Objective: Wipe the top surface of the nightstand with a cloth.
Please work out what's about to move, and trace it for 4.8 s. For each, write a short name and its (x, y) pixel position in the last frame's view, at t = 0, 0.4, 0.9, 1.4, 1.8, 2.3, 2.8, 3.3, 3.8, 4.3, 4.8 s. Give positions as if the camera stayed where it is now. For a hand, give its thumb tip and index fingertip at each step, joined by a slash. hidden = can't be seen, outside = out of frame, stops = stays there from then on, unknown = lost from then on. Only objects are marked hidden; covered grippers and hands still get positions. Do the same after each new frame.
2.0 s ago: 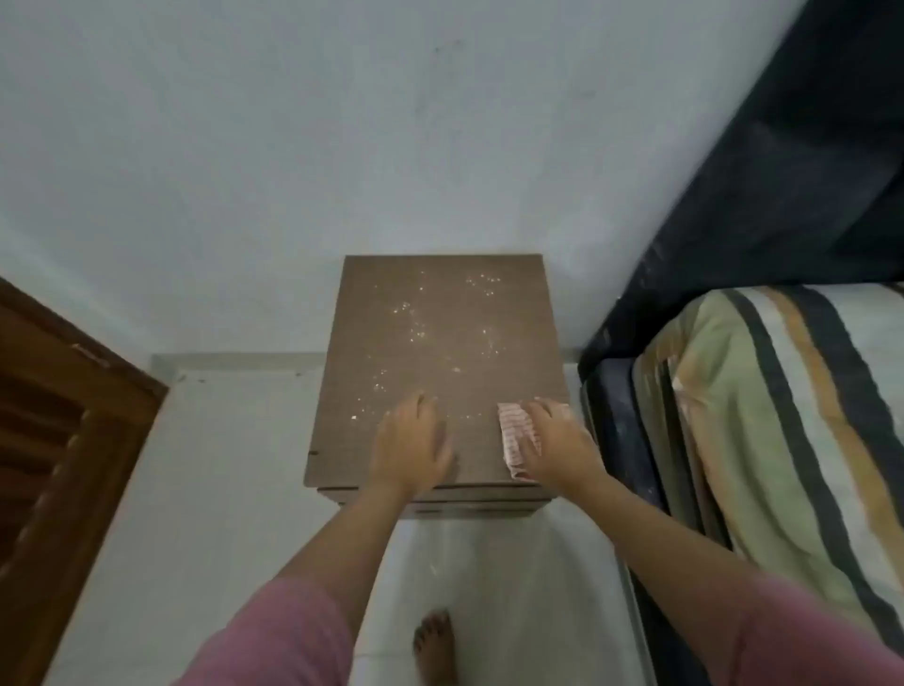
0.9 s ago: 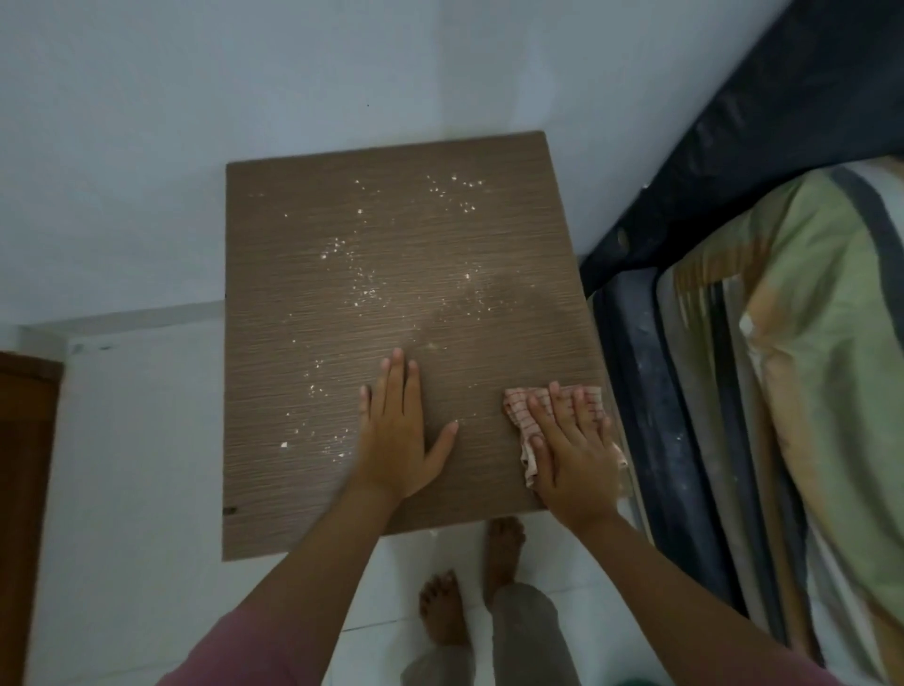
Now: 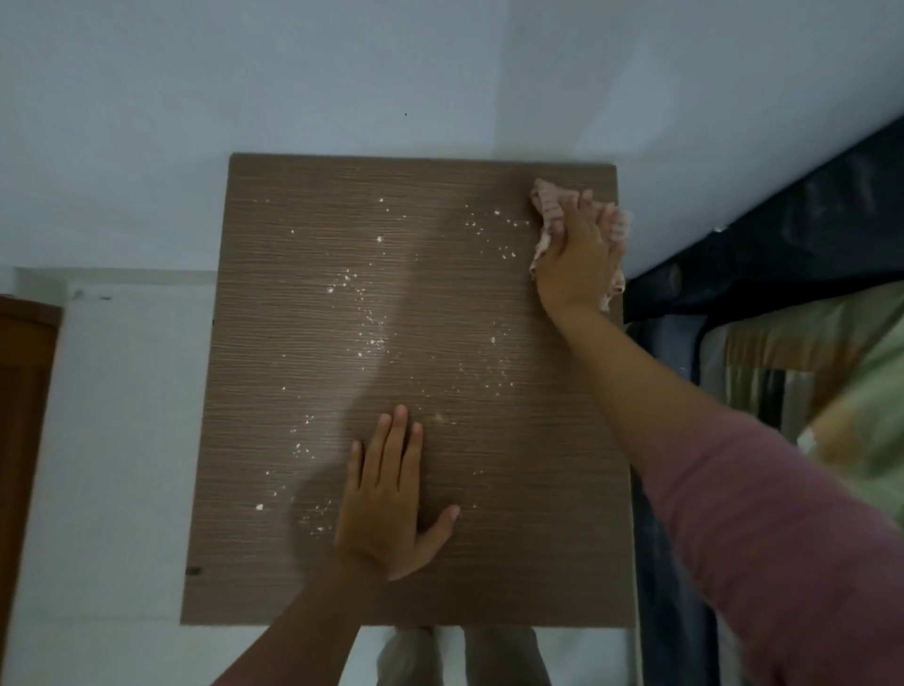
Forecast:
red and white checkered cloth: (579, 238) (534, 214) (520, 295) (520, 396) (518, 465) (516, 517) (507, 630) (520, 602) (548, 379) (542, 245) (485, 209)
left hand: (456, 505)/(412, 427) (454, 504)/(411, 427) (454, 503)/(411, 424) (456, 519)/(410, 435) (430, 580)/(393, 490) (428, 583)/(392, 491) (429, 587)/(391, 494) (418, 579)/(382, 482) (391, 479)/(345, 398) stops
right hand: (563, 225)/(573, 196) (508, 210)/(503, 177) (503, 301)/(480, 278) (503, 403)/(478, 375) (497, 472)/(475, 438) (496, 523)/(474, 492) (513, 634)/(485, 610) (539, 588)/(510, 579) (531, 363)/(548, 337) (523, 227)/(537, 200) (465, 201)/(458, 173)

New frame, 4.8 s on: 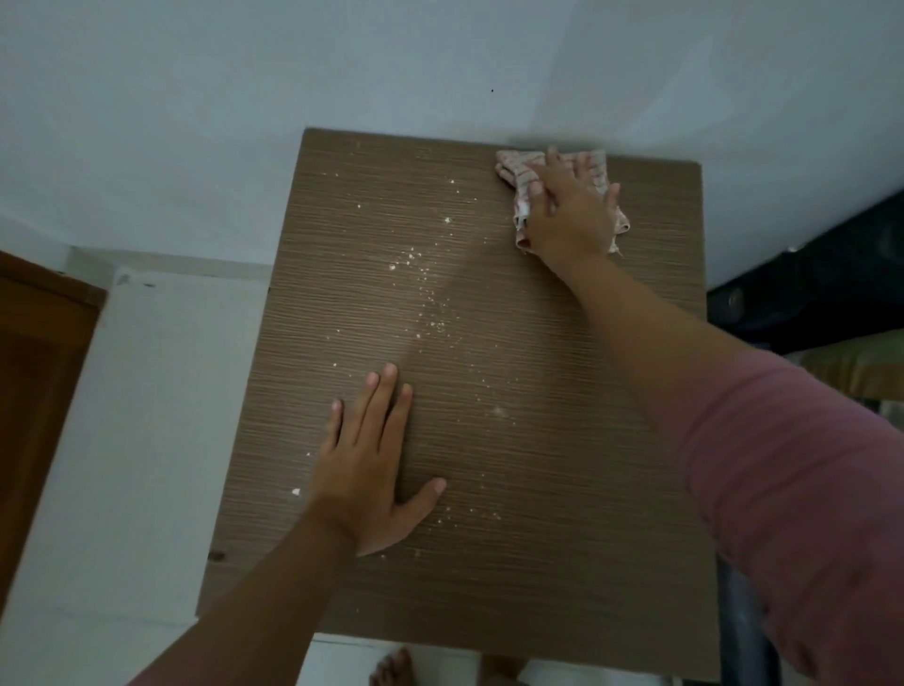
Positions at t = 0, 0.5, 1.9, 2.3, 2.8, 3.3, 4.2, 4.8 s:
red and white checkered cloth: (561, 198) (530, 256) (493, 525) (485, 613) outside (503, 386) (524, 205) (463, 181)
left hand: (443, 476)/(401, 386) (441, 474)/(401, 384) (391, 579)/(367, 483) (390, 580)/(364, 482) (383, 586)/(364, 479) (347, 392)/(320, 318) (349, 396)/(326, 327) (348, 397)/(324, 330)
right hand: (541, 187)/(535, 160) (515, 250)/(501, 216) (475, 524)/(459, 478) (471, 618)/(452, 567) (512, 684)/outside (531, 386)/(530, 357) (505, 182)/(511, 164) (442, 166)/(439, 144)

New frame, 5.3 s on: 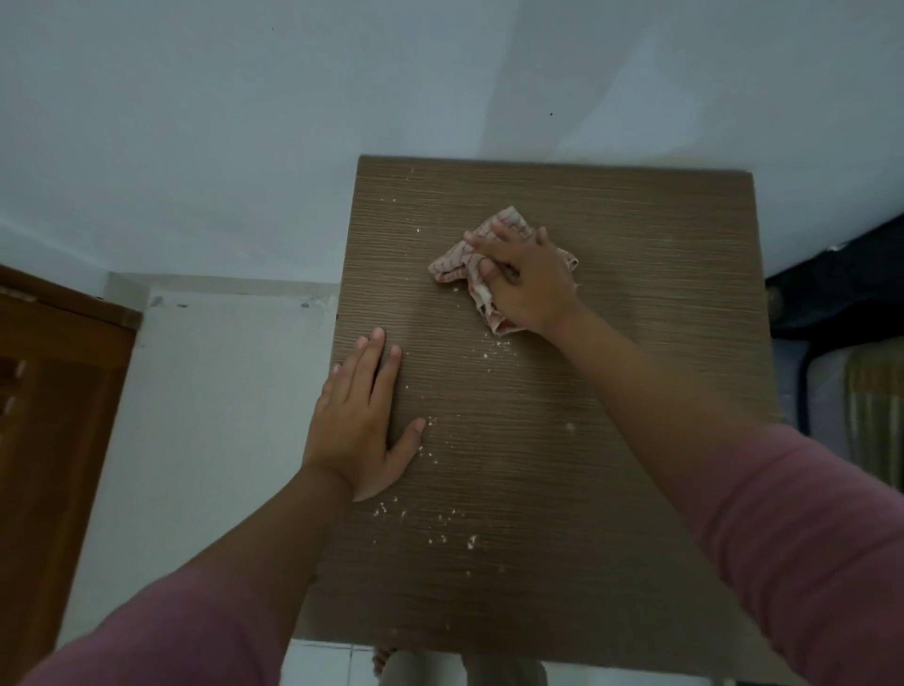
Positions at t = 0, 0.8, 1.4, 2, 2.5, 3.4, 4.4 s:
red and white checkered cloth: (501, 266) (485, 459) (490, 545) (495, 654) (523, 648) (538, 263) (417, 200)
left hand: (421, 417)/(391, 347) (414, 566)/(387, 483) (415, 569)/(385, 481) (410, 565)/(385, 480) (391, 533)/(365, 457) (409, 440)/(386, 376) (407, 439)/(385, 376)
right hand: (481, 260)/(469, 231) (463, 459)/(455, 412) (468, 549)/(453, 503) (484, 658)/(463, 615) (551, 628)/(525, 616) (526, 247)/(535, 229) (396, 196)/(387, 186)

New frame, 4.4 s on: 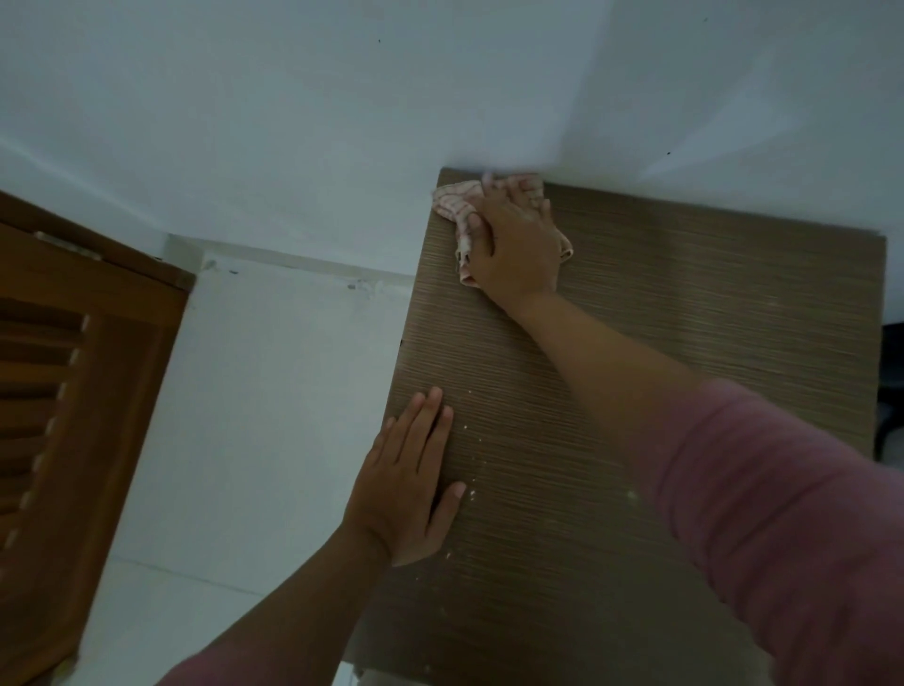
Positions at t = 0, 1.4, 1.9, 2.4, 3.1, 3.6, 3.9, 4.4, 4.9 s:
red and white checkered cloth: (499, 225) (486, 473) (496, 553) (498, 673) outside (580, 592) (604, 532) (641, 366) (614, 259)
left hand: (460, 478)/(443, 407) (421, 583)/(398, 499) (414, 588)/(396, 499) (413, 581)/(392, 498) (414, 567)/(392, 499) (413, 584)/(396, 499) (416, 539)/(400, 465) (443, 432)/(423, 370) (443, 430)/(423, 372)
right hand: (478, 220)/(468, 204) (466, 474)/(458, 431) (475, 555)/(465, 525) (479, 685)/(470, 626) outside (567, 576)/(603, 542) (592, 509)/(638, 489) (624, 343)/(659, 320) (589, 241)/(617, 211)

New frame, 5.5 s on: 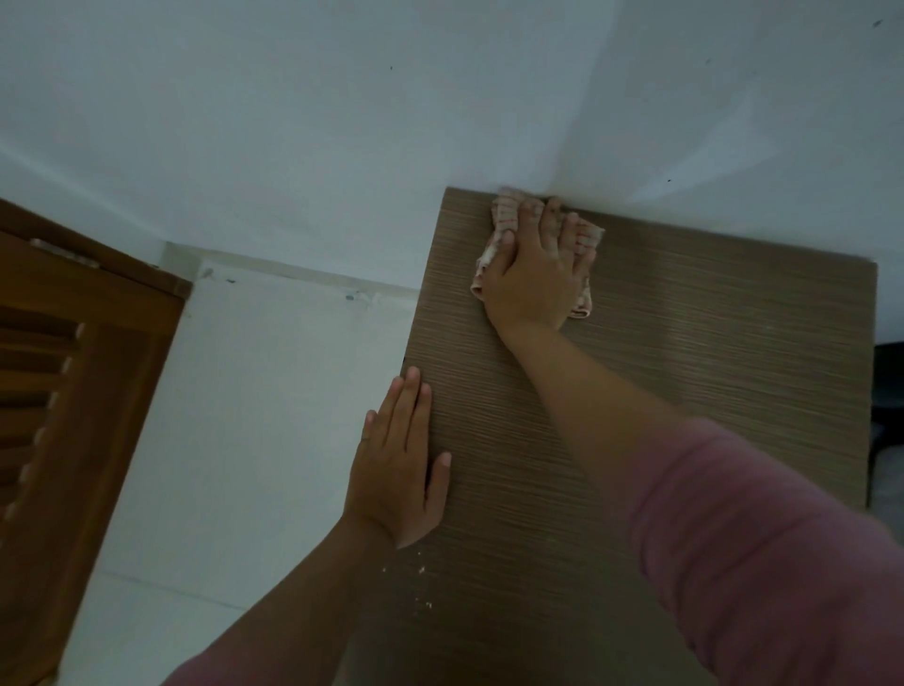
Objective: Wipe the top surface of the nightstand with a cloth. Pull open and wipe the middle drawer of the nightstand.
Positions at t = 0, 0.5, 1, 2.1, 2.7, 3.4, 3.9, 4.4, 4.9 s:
red and white checkered cloth: (538, 255) (466, 267) (439, 391) (413, 593) outside outside outside outside outside
left hand: (446, 447)/(425, 386) (447, 447)/(426, 384) (385, 614)/(377, 530) (342, 663)/(352, 591) (338, 669)/(345, 590) (335, 660)/(345, 618) (335, 668)/(341, 653) (362, 653)/(355, 637) (356, 640)/(360, 638)
right hand: (511, 237)/(533, 203) (438, 265)/(433, 235) (405, 395)/(398, 355) (384, 598)/(380, 542) outside/(387, 644) outside outside outside outside

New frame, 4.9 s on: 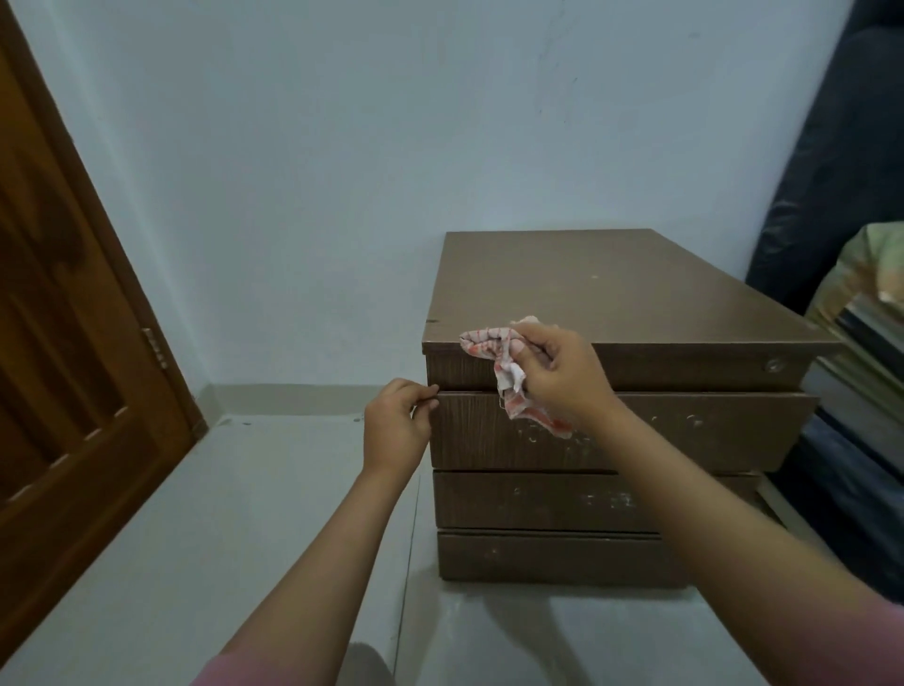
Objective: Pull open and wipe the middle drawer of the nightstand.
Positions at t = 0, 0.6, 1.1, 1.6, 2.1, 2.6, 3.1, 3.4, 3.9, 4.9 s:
red and white checkered cloth: (514, 371) (512, 414) (609, 424) (703, 431) (797, 431) (789, 443) (800, 444) (781, 458) (690, 429) (809, 428)
brown wooden drawer: (616, 433) (621, 452) (621, 453) (620, 455) (616, 457) stops
left hand: (430, 401)/(435, 390) (426, 419)/(432, 410) stops
right hand: (514, 346)/(498, 346) (489, 410)/(502, 386) (580, 407)/(609, 391) (674, 406)/(698, 393) (768, 401)/(792, 392) (745, 409)/(810, 426) (789, 416)/(837, 420) (784, 443)/(825, 450) (677, 395)/(728, 390) (814, 407)/(860, 396)

